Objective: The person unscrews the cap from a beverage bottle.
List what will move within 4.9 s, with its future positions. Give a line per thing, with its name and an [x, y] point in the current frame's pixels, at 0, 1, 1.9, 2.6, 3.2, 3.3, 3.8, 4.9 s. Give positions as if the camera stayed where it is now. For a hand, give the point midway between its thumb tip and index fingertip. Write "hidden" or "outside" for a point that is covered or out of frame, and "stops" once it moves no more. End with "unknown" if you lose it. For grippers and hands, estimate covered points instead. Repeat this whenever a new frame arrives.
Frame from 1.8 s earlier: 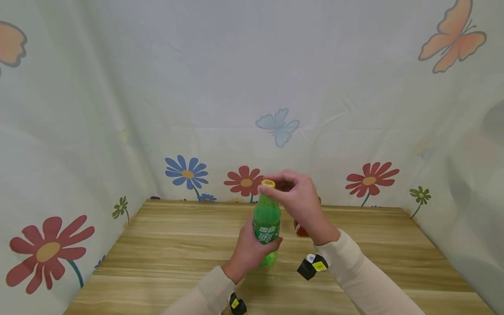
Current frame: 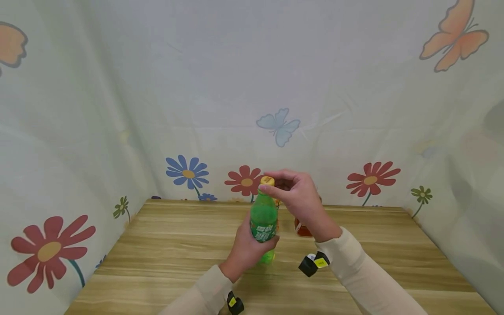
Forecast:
green Sprite bottle: [264, 225] [247, 218] [233, 202] [231, 200] [230, 201] [230, 201] [230, 201] hidden
yellow Sprite bottle cap: [267, 181] [264, 189] [243, 222] [231, 243] [230, 254] [230, 255] [229, 256] hidden
left hand: [275, 221] [258, 214] [242, 200] stops
right hand: [265, 181] [263, 190] [244, 221] [232, 242] [232, 254] stops

